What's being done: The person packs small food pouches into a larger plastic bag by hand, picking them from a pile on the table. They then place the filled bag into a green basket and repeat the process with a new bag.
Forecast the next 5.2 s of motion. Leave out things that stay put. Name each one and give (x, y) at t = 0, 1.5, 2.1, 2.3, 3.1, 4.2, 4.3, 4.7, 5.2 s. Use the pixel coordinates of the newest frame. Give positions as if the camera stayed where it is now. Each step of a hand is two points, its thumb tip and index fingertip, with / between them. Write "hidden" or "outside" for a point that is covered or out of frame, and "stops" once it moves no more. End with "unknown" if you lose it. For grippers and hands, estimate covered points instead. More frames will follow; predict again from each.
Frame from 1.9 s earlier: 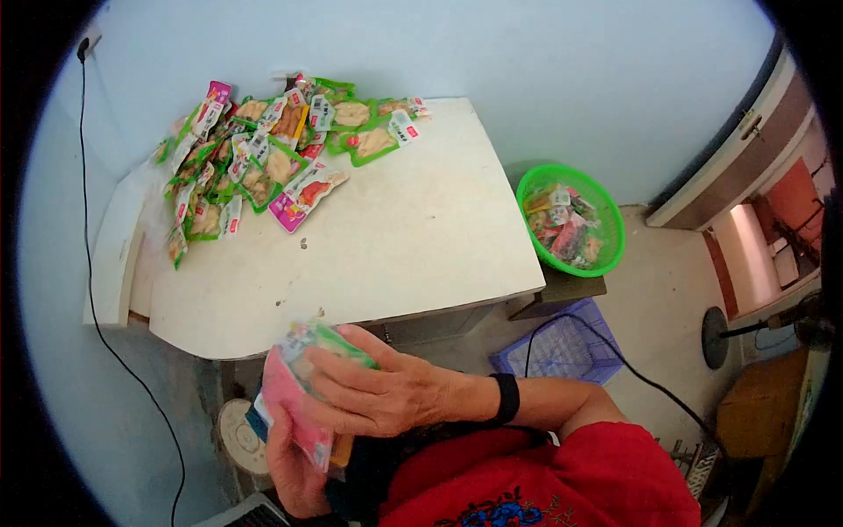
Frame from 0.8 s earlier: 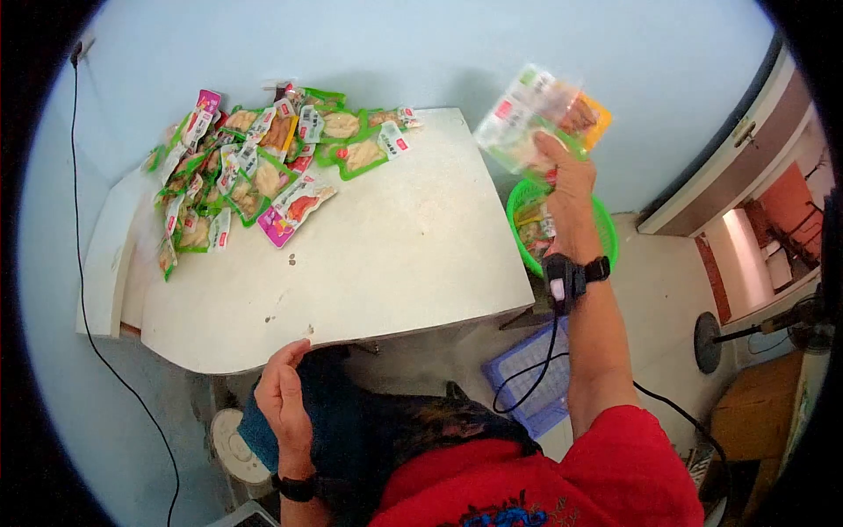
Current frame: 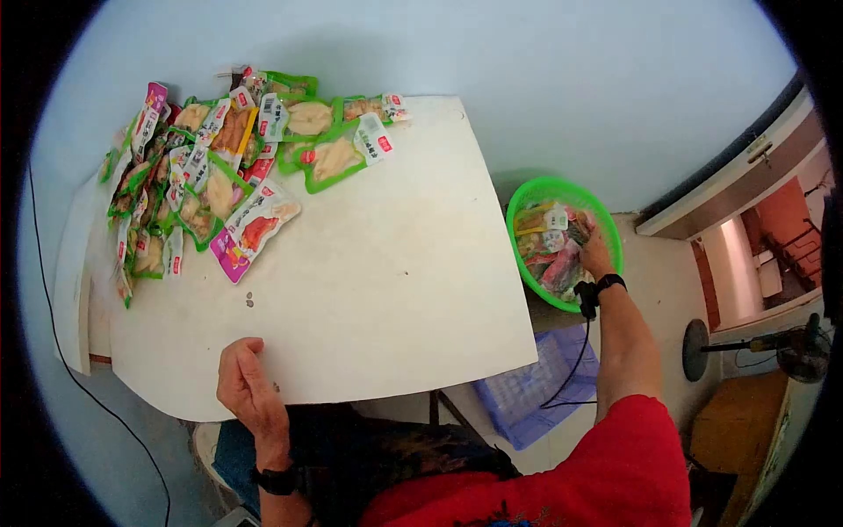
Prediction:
clear bag filled with snack pouches: (553, 235) hidden hidden hidden (555, 254) stops
clear zip bag: hidden (68, 314) (49, 307) hidden (203, 345) (216, 366) (211, 374) (212, 380) (193, 389)
left hand: (241, 350)/(255, 349) (165, 365)/(185, 367) (163, 366)/(184, 370) (163, 365)/(186, 371) (200, 357)/(198, 346) (183, 384)/(172, 376) (175, 388)/(165, 380) (158, 384)/(147, 379) (273, 380)/(255, 364)
right hand: (579, 248)/(590, 221) (123, 345)/(100, 339) (72, 247)/(71, 218) (55, 206)/(58, 170) (240, 276)/(208, 241) (260, 281)/(229, 259) (259, 283)/(233, 261) (247, 311)/(237, 277) (238, 305)/(244, 277)

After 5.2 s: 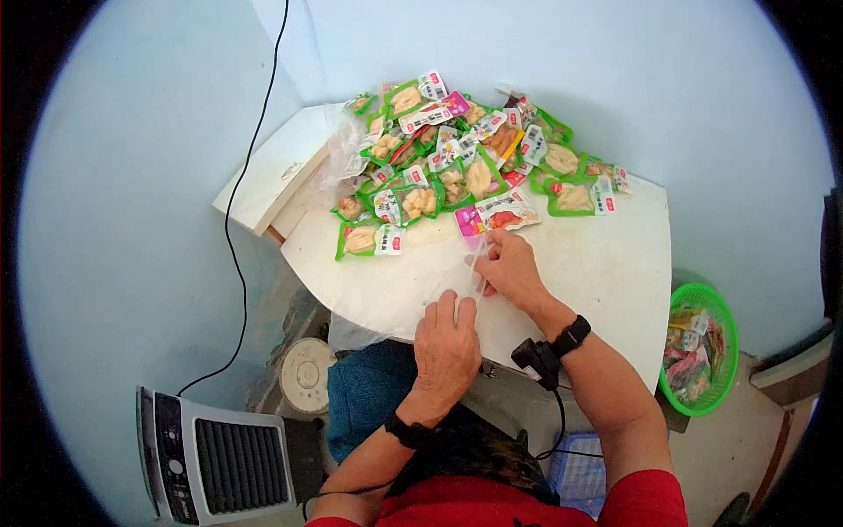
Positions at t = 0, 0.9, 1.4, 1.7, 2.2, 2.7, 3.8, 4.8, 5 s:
clear zip bag: (406, 292) (397, 289) (391, 291) (388, 292) (387, 295) (385, 293) (314, 298) (322, 272) (310, 269)
light green chicken feet pouch: hidden hidden hidden hidden hidden hidden hidden (384, 203) (404, 203)
light green chicken feet pouch: (369, 240) (369, 240) (369, 240) (369, 240) (369, 240) (369, 240) (350, 236) (478, 269) (482, 275)
green pouch of pale chunks: (407, 203) (407, 203) (407, 203) (407, 203) (407, 203) (407, 203) hidden (524, 217) (529, 228)
left hand: (468, 324)/(469, 304) (441, 325)/(443, 303) (414, 327)/(406, 281) (418, 326)/(411, 279) (419, 325)/(422, 288) (416, 330)/(421, 293) (332, 345)/(324, 300) (338, 316)/(327, 267) (306, 314)/(294, 270)
right hand: (468, 261)/(480, 246) (465, 264)/(478, 260) (461, 271)/(470, 248) (458, 261)/(462, 247) (450, 307)/(440, 294) (451, 311)/(441, 310) (354, 242)/(360, 201) (458, 261)/(437, 210) (378, 247)/(352, 212)

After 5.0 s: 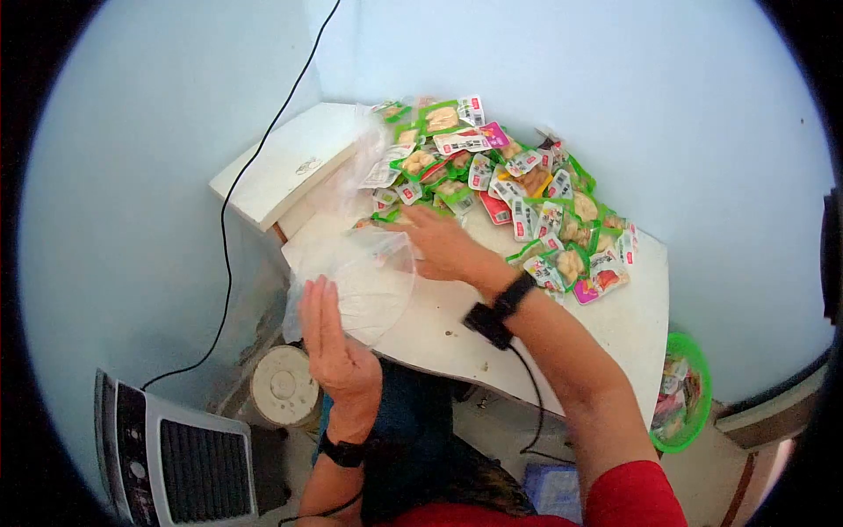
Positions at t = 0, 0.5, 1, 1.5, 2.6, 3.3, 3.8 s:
clear zip bag: (353, 287) (357, 274) (382, 272) (381, 280) (395, 293) (374, 283) (374, 287)
dark green snack pouch: (375, 228) (419, 252) (494, 270) (479, 303) (469, 291) (401, 271) (394, 286)
light green chicken feet pouch: (442, 227) (479, 235) (503, 251) stops
light green chicken feet pouch: (526, 315) (538, 333) (549, 351) stops
left hand: (334, 335)/(330, 285) (351, 324)/(356, 264) (409, 296)/(415, 252) (404, 301)/(404, 257) (429, 329)/(432, 272) (428, 333)/(437, 280) (432, 329)/(434, 281)
right hand: (404, 268)/(383, 227) (435, 271)/(412, 244) (519, 291)/(500, 237) (501, 313)/(487, 300) (478, 290)/(475, 270) (430, 270)/(414, 260) (423, 293)/(416, 283)

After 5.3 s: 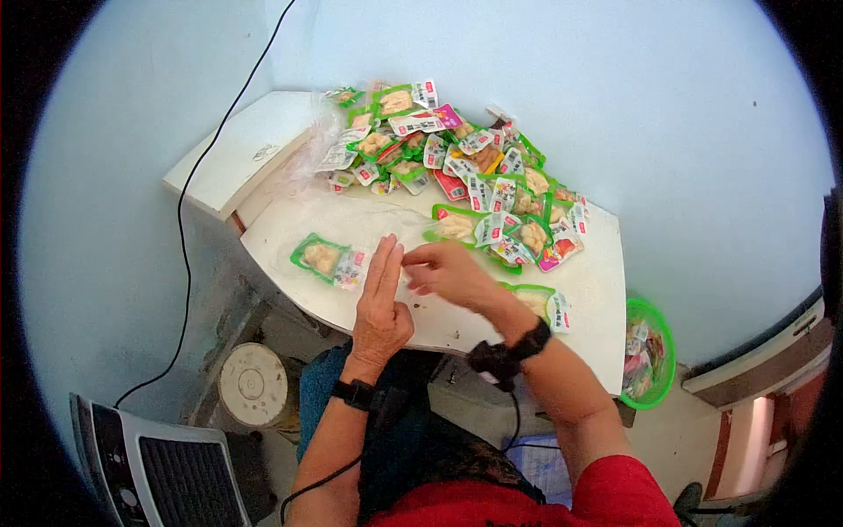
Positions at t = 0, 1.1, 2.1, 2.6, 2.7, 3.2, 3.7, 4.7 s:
light green chicken feet pouch: (466, 227) (499, 234) (360, 230) stops
purple and white snack pouch: (560, 249) (560, 249) (560, 249) (560, 249) (560, 249) (560, 249) (562, 249) (579, 247)
right hand: (407, 267)/(402, 268) (530, 229)/(522, 215) (392, 243)/(381, 240) (380, 233)/(370, 239) (386, 241)/(381, 243) (548, 248)/(547, 236) (560, 249)/(588, 240) (583, 255)/(596, 257)

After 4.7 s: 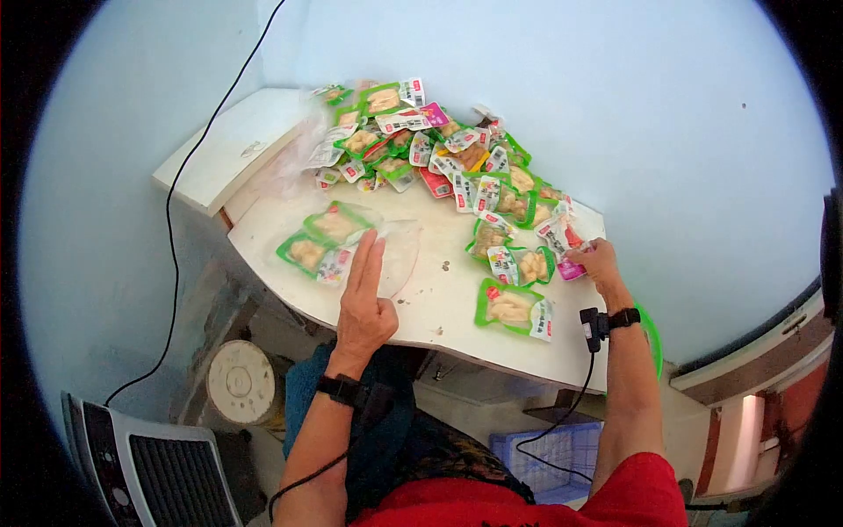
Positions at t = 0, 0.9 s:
purple and white snack pouch: (564, 245) (423, 276)
right hand: (568, 253)/(581, 255) (442, 269)/(436, 264)

